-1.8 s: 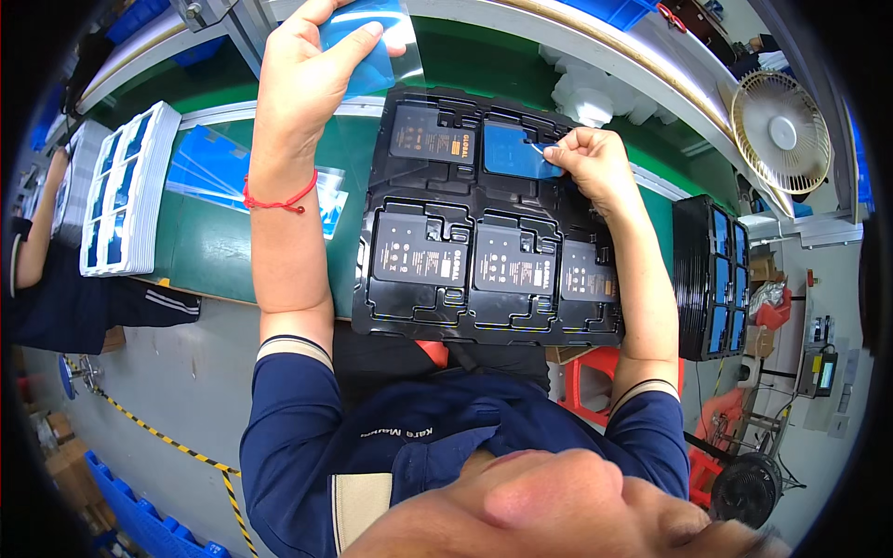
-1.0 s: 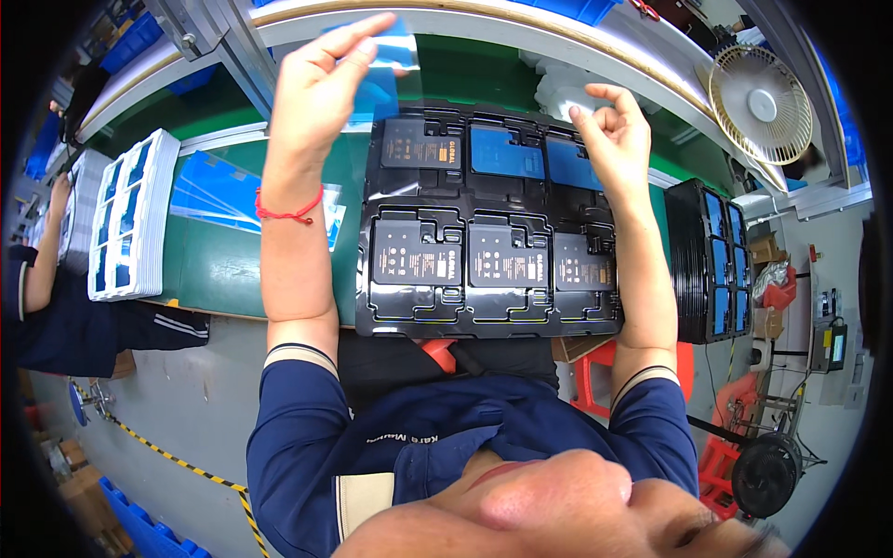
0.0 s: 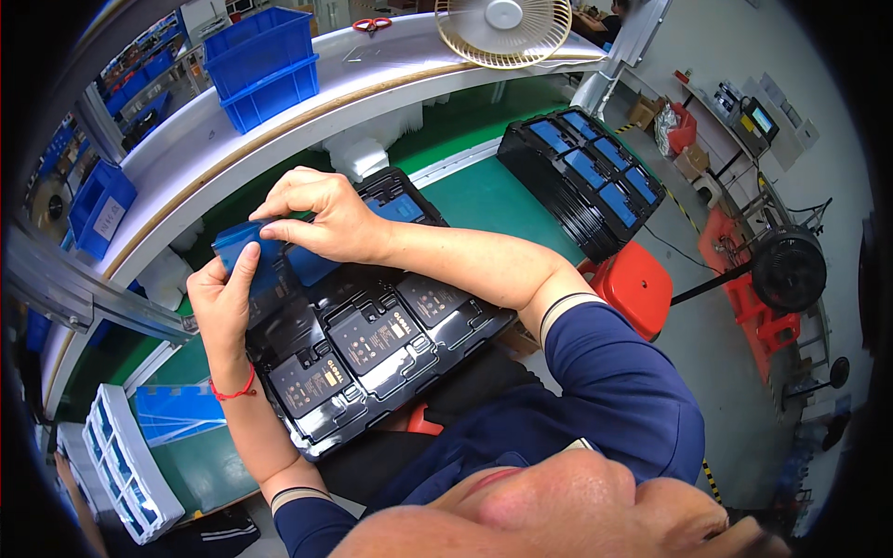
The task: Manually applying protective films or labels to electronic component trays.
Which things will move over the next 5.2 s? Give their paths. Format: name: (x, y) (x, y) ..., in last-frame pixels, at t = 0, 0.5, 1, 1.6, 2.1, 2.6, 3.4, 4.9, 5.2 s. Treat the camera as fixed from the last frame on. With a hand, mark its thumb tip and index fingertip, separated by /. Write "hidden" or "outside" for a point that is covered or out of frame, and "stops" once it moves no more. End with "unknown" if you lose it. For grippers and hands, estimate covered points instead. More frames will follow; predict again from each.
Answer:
clear backing strip with blue films: (246, 251) (165, 272) (256, 325) hidden hidden hidden hidden (261, 250) (193, 239)
blue protective film: (248, 240) (305, 128) (237, 240) (249, 291) (251, 303) (253, 304) (256, 304) (264, 300) (264, 300)
blue protective film: hidden hidden hidden hidden hidden hidden hidden (293, 177) (327, 143)
left hand: (248, 246)/(256, 250) (163, 250)/(168, 257) (260, 247)/(251, 260) (76, 360)/(63, 350) (81, 348)/(71, 335) (83, 345)/(74, 330) (87, 342)/(79, 328) (264, 223)/(251, 255) (217, 225)/(211, 243)
right hand: (271, 233)/(261, 221) (329, 119)/(342, 87) (286, 223)/(276, 172) (284, 252)/(296, 249) (283, 262)/(292, 259) unknown

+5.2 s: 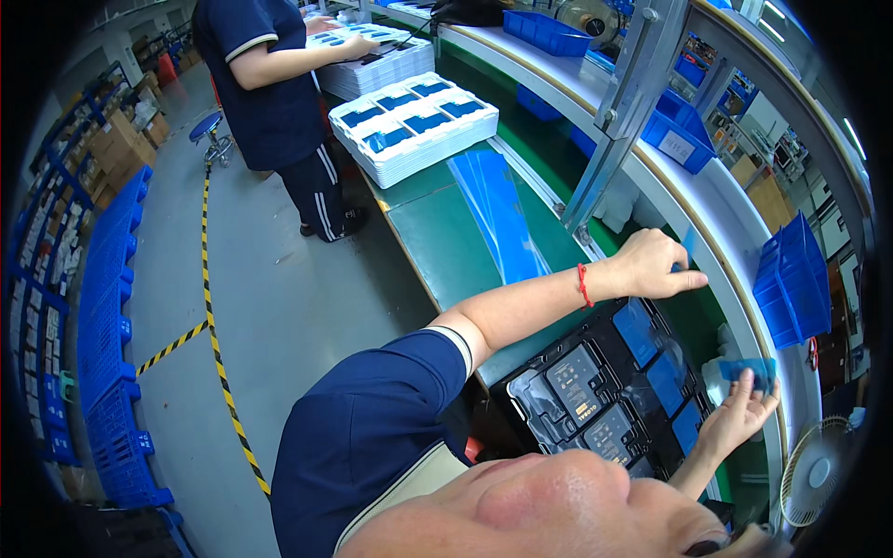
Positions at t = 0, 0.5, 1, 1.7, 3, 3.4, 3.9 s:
clear backing strip with blue films: (684, 258) (650, 361) (647, 364) (670, 294) (652, 217) (641, 208) (642, 211)
blue protective film: (746, 372) (700, 328) (702, 327) (718, 339) (632, 491) (633, 489) hidden
left hand: (701, 289)/(676, 273) (680, 340)/(672, 329) (688, 328)/(679, 322) (675, 291)/(686, 282) (666, 207)/(679, 188) (647, 182)/(656, 154) (650, 188)/(659, 160)
right hand: (751, 378)/(769, 370) (688, 354)/(725, 324) (708, 351)/(711, 352) (728, 370)/(729, 372) (651, 505)/(648, 515) (651, 504)/(647, 512) unknown

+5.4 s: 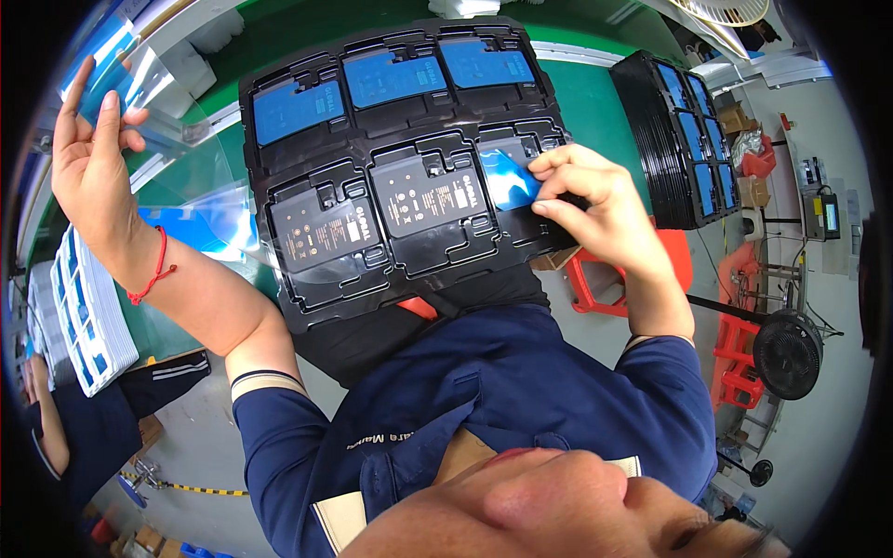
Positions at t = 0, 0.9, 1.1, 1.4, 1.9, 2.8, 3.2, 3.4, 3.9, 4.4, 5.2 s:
clear backing strip with blue films: (147, 95) (150, 91) (150, 90) (152, 90) (150, 92) (147, 97) (150, 92) (149, 93) (148, 91) (152, 89) (327, 123)
blue protective film: (511, 179) (529, 174) (529, 173) (528, 175) (522, 173) (538, 172) (532, 171) (530, 172) (528, 174) (524, 177) (518, 180)
right hand: (549, 201)/(555, 196) (565, 158)/(574, 166) (565, 158)/(574, 166) (564, 161)/(572, 166) (554, 164)/(566, 168) (587, 167)/(588, 168) (564, 162)/(581, 169) (562, 164)/(578, 169) (562, 162)/(571, 170) (554, 172)/(566, 177) (363, 71)/(373, 40)

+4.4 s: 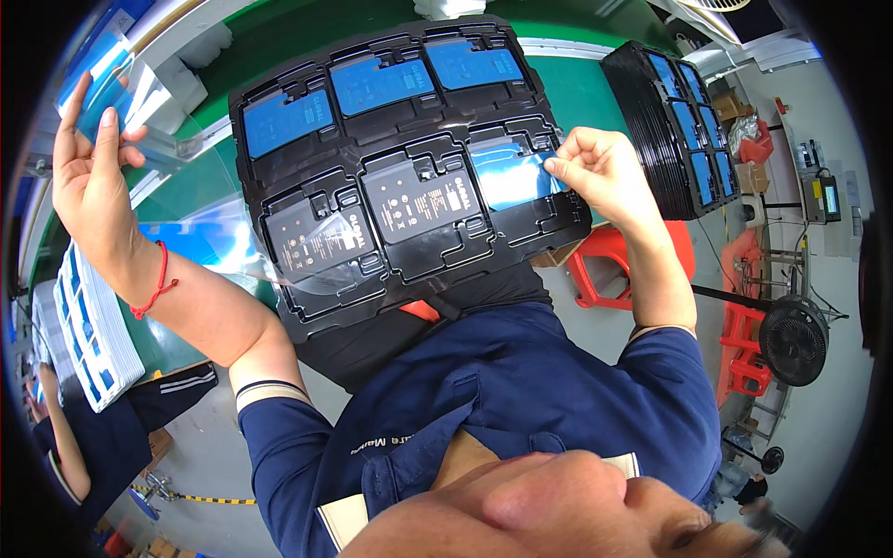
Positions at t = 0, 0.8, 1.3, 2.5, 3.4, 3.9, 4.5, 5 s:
clear backing strip with blue films: (142, 107) (316, 131) (316, 160) (275, 169) (221, 163) (219, 162) (218, 165) (305, 159)
blue protective film: hidden (308, 47) (321, 50) (323, 57) (426, 192) (427, 193) (421, 196) (419, 197)
left hand: (113, 111)/(97, 84) (338, 69)/outside (300, 83)/outside (297, 60)/(303, 68) (181, 56)/(204, 40) (180, 56)/(204, 41) (186, 62)/(206, 45) (342, 117)/(319, 22)
right hand: (548, 167)/(560, 171) (349, 77)/(356, 45) (374, 48)/(370, 50) (380, 39)/(382, 34) (473, 171)/(493, 172) (472, 173)/(490, 175) (469, 185)/(478, 162) (343, 192)/(319, 113)

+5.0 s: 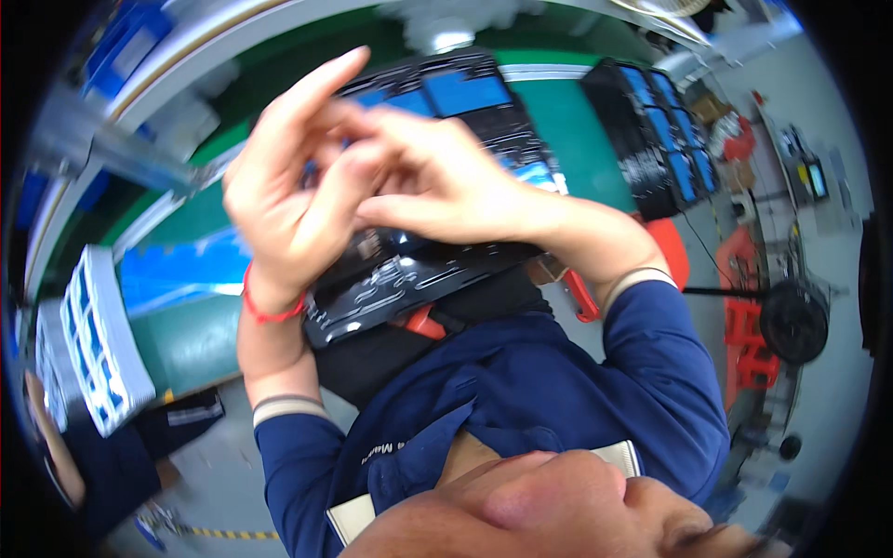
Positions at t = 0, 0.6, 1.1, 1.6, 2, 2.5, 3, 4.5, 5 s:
clear backing strip with blue films: (335, 174) (577, 255) hidden hidden hidden hidden hidden hidden hidden
clear backing strip with blue films: hidden hidden hidden (184, 281) (184, 281) (185, 273) (137, 156) (308, 158) (319, 130)
left hand: (370, 137)/(350, 60) (174, 112)/(174, 91) (219, 249)/(188, 249) (233, 249)/(199, 255) (242, 249)/(210, 246) (188, 263)/(174, 267) (163, 135)/(154, 132) (335, 93)/(321, 60) (321, 72)/(334, 32)
right hand: (364, 205)/(342, 138) (630, 256)/(622, 249) (568, 250)/(560, 248) (460, 166)/(449, 169) (437, 175)/(427, 179) (474, 201)/(460, 204) (549, 253)/(529, 245) (408, 74)/(397, 65) (382, 155)/(366, 155)

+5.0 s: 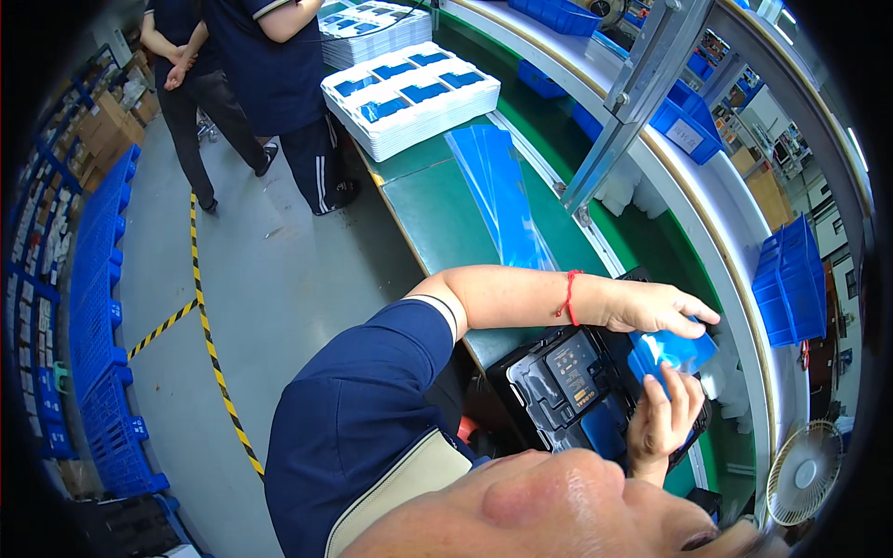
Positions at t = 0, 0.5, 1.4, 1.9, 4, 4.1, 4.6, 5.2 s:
clear backing strip with blue films: (670, 346) (654, 198) (690, 309) (684, 286) hidden hidden hidden (678, 251)
blue protective film: (663, 360) (653, 384) (678, 363) (685, 343) (576, 372) stops
left hand: (700, 331)/(718, 321) (665, 209)/(683, 206) (682, 339)/(662, 320) (673, 319)/(670, 303) (691, 253)/(689, 236) (692, 253)/(691, 236) unknown
right hand: (650, 387)/(655, 380) (653, 415)/(662, 417) (694, 376)/(705, 368) (693, 370)/(693, 371) (598, 399)/(600, 408) (595, 399)/(599, 408) (585, 405)/(606, 394) (657, 481)/(656, 480)

